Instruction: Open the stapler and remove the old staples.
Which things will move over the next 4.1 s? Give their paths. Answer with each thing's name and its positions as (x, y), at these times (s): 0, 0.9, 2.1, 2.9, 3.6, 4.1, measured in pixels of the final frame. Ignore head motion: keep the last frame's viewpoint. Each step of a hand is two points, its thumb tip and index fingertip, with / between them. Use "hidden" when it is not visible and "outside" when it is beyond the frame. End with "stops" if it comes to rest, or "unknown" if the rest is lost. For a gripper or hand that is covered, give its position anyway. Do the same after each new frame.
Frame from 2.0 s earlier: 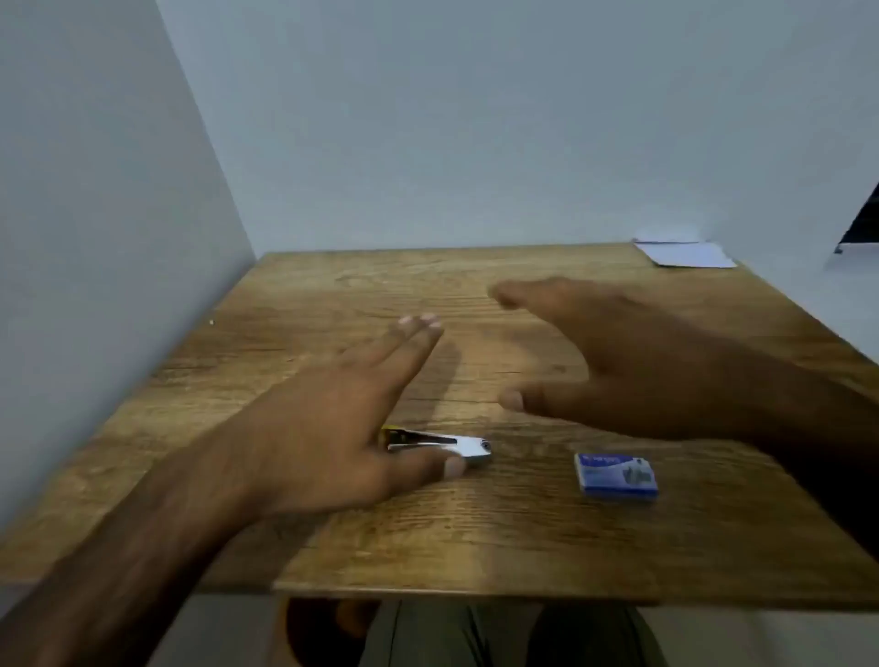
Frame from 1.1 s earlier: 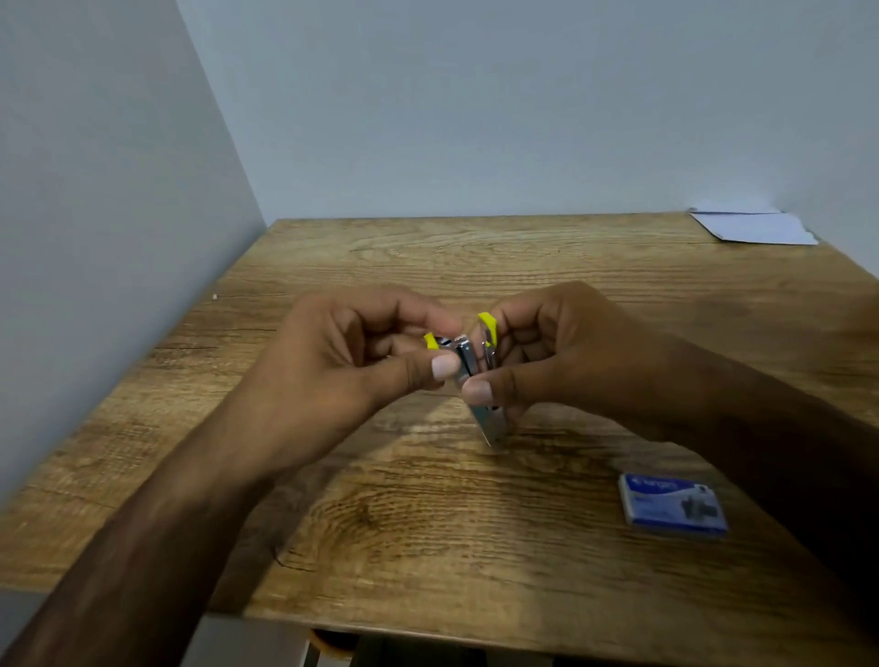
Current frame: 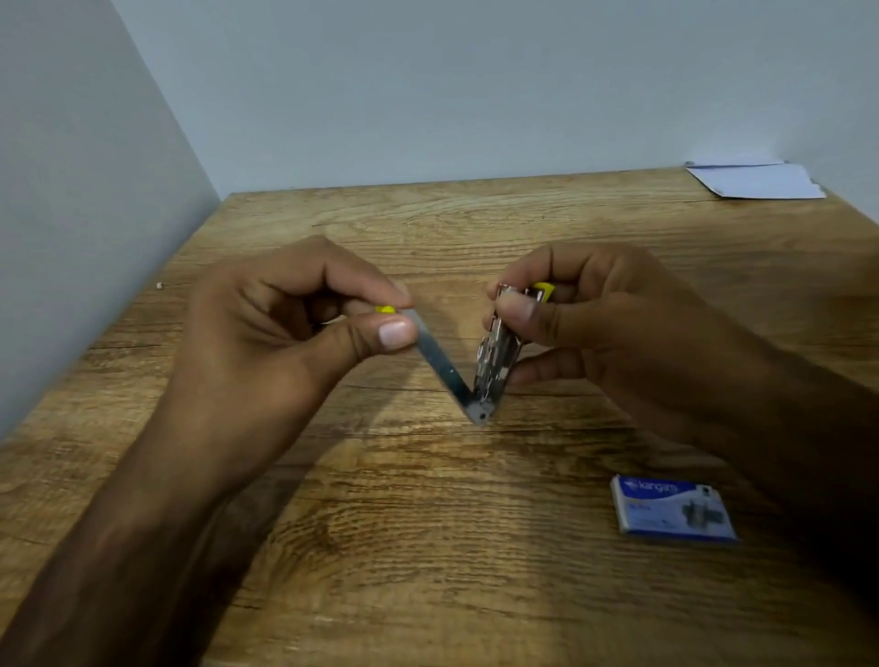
silver stapler with yellow tips: (477, 385) (432, 401) (482, 335) (481, 328) (487, 305) (475, 282)
left hand: (410, 328)/(401, 301) (348, 442)/(367, 403) (497, 339)/(524, 320) (460, 315)/(449, 308) (474, 324)/(475, 316) (460, 296)/(473, 319)
right hand: (504, 315)/(496, 306) (521, 399)/(504, 367) (519, 345)/(518, 322) (511, 325)/(518, 307) (534, 289)/(529, 280) (539, 250)/(525, 239)

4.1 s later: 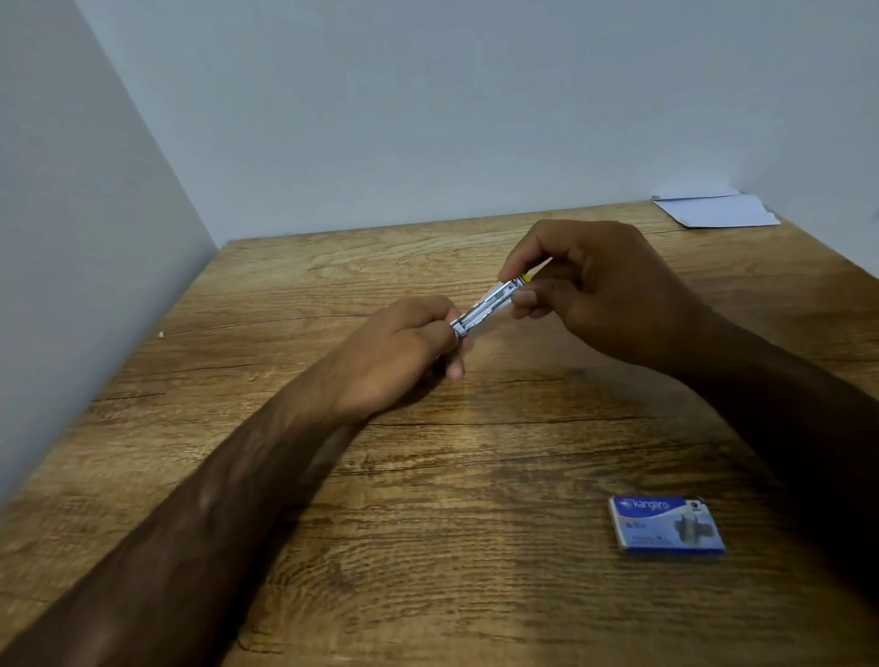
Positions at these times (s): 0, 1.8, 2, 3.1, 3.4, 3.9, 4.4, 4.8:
silver stapler with yellow tips: (467, 320) hidden (511, 262) (515, 273) (516, 280) (520, 287) (492, 332) (474, 373)
short strip of staples: hidden hidden hidden hidden hidden (537, 292) (537, 340) (580, 391)
right hand: (524, 287)/(510, 278) (537, 277)/(514, 266) (529, 296)/(507, 288) (549, 244)/(530, 277) (537, 270)/(530, 289) (531, 301)/(518, 295) (548, 348)/(526, 322) (595, 384)/(556, 333)

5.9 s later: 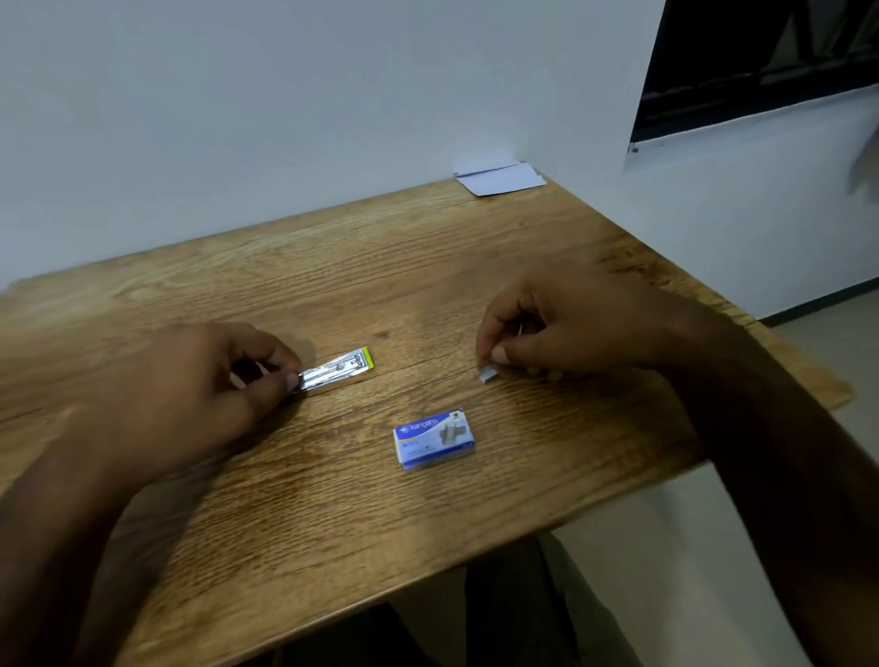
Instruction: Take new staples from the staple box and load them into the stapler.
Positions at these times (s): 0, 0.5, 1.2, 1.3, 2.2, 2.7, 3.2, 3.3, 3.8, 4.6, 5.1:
silver stapler with yellow tips: (310, 378) (280, 393) stops
blue staple box: (434, 439) (428, 437) (389, 435) (396, 432) (371, 443) hidden hidden hidden (363, 440) (396, 435) (401, 433)
left hand: (301, 373)/(309, 355) (288, 333)/(289, 339) (364, 474)/(360, 426) (357, 481)/(351, 433) (337, 498)/(300, 471) (331, 504)/(298, 482) (319, 497)/(299, 477) (314, 498)/(298, 478) (322, 492)/(305, 474) (335, 497)/(309, 455) (334, 488)/(313, 470)
right hand: (496, 348)/(479, 357) (438, 463)/(417, 410) (399, 449)/(378, 409) (408, 447)/(388, 409) (299, 474)/(291, 466) (293, 472)/(316, 445) (274, 490)/(313, 464) (275, 487)/(313, 468) (290, 486)/(295, 480) (375, 415)/(360, 400) (424, 429)/(415, 406)

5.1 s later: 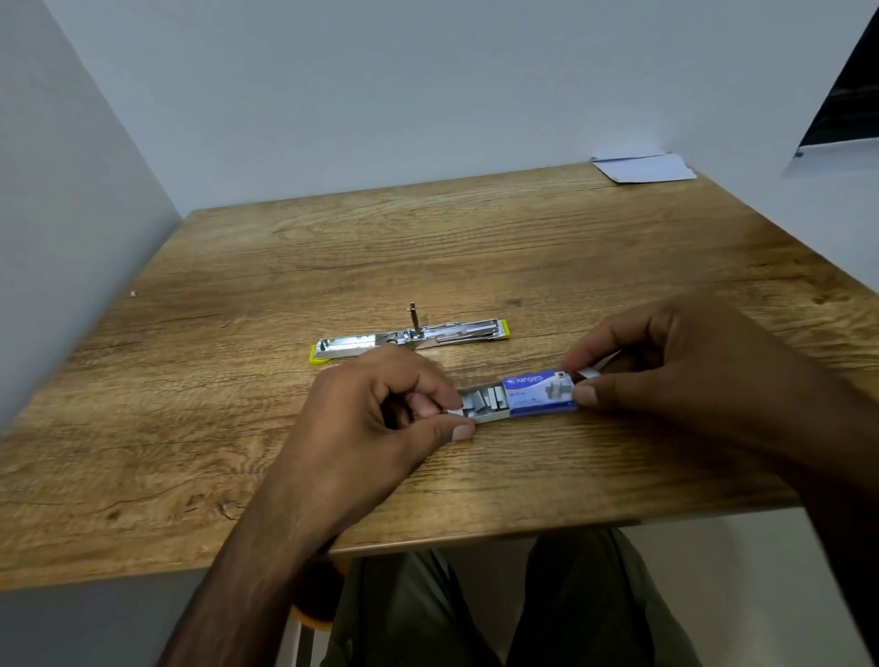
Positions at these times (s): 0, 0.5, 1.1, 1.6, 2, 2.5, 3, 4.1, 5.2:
silver stapler with yellow tips: (411, 338) (411, 338) (411, 338) (411, 338) (434, 333) (429, 334) (428, 333) (433, 331) (433, 317)
blue staple box: (537, 393) (497, 406) (492, 406) (498, 400) stops
short strip of staples: (589, 373) (541, 387) (532, 390) (471, 291) (453, 298) (452, 322) (446, 327) hidden hidden
left hand: (475, 428)/(460, 406) (481, 434)/(468, 391) (478, 439)/(461, 393) (408, 334)/(396, 279) (432, 348)/(425, 324) (441, 346)/(422, 335) (440, 347)/(421, 337) (439, 346)/(420, 338) (425, 305)/(425, 295)
right hand: (567, 392)/(562, 369) (526, 403)/(520, 386) (520, 406)/(512, 384) (472, 305)/(469, 284) (455, 303)/(448, 291) (450, 331)/(446, 320) (454, 346)/(436, 316) (506, 318)/(483, 315) (465, 324)/(468, 309)

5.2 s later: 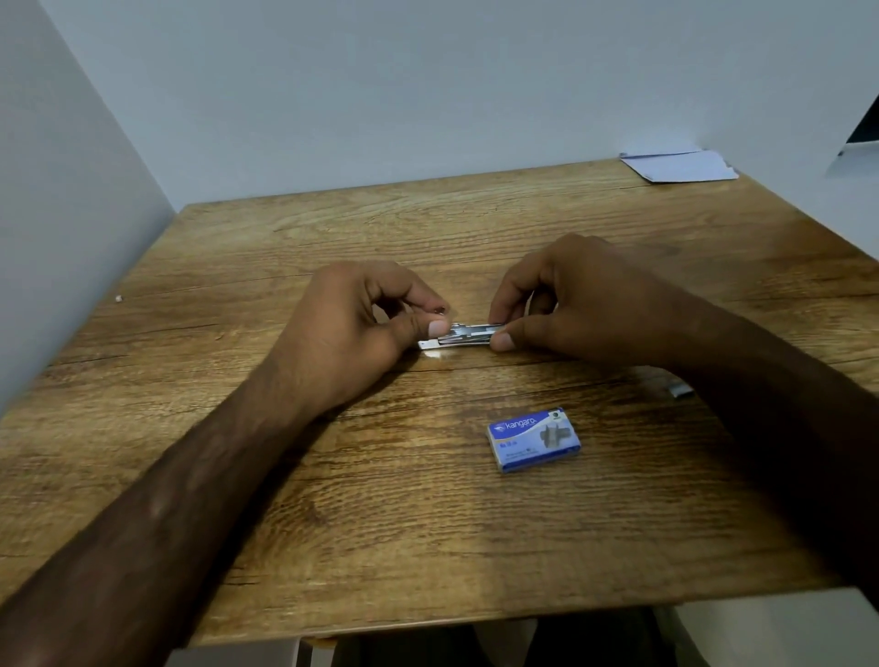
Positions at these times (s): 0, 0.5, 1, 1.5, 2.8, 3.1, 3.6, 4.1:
silver stapler with yellow tips: (456, 336) (455, 336) (451, 338) (427, 347) stops
left hand: (446, 321)/(447, 310) (447, 326)/(444, 323) (448, 328)/(441, 322) (429, 323)/(432, 318) (440, 327)/(443, 331) (440, 327)/(443, 329) (417, 319)/(423, 321) (427, 321)/(436, 323)
right hand: (491, 343)/(494, 326) (489, 342)/(492, 327) (488, 342)/(491, 327) (489, 342)/(492, 327) (488, 342)/(489, 328) (487, 342)/(488, 329) (494, 324)/(495, 313) (490, 321)/(480, 305)

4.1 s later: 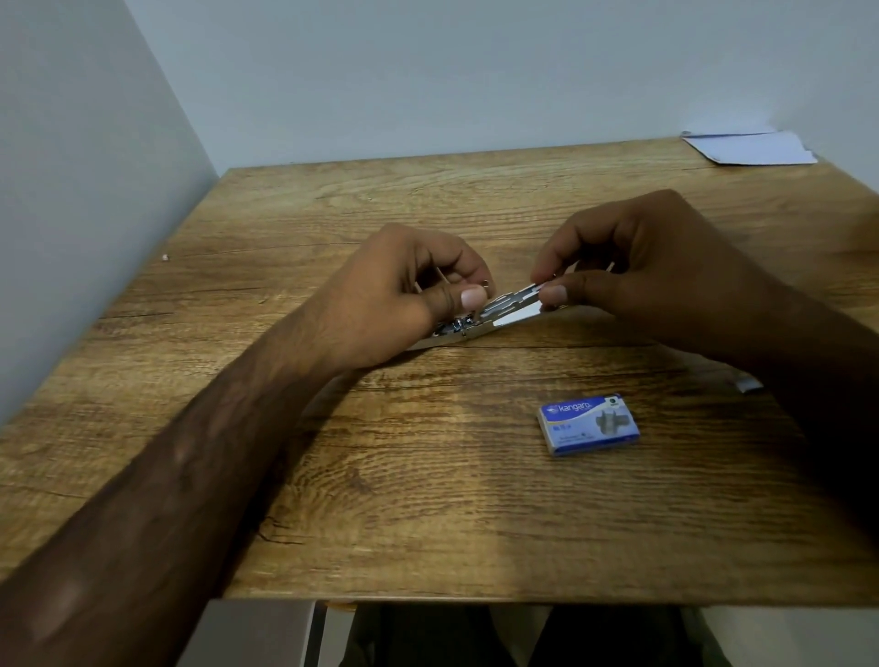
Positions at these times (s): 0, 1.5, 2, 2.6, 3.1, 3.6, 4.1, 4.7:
silver stapler with yellow tips: (471, 323) (476, 322) (473, 317) (482, 324) (480, 335) stops
left hand: (475, 295)/(485, 297) (471, 336)/(465, 307) (459, 335)/(470, 310) (477, 340)/(488, 318) (471, 346)/(477, 323) (471, 349)/(473, 323) (471, 349)/(472, 320) (470, 348)/(471, 328)
right hand: (542, 298)/(533, 281) (483, 314)/(451, 282) (500, 302)/(483, 293) (502, 306)/(484, 293) (493, 317)/(481, 318) (478, 322)/(462, 323) (488, 330)/(470, 333) (489, 321)/(468, 321)

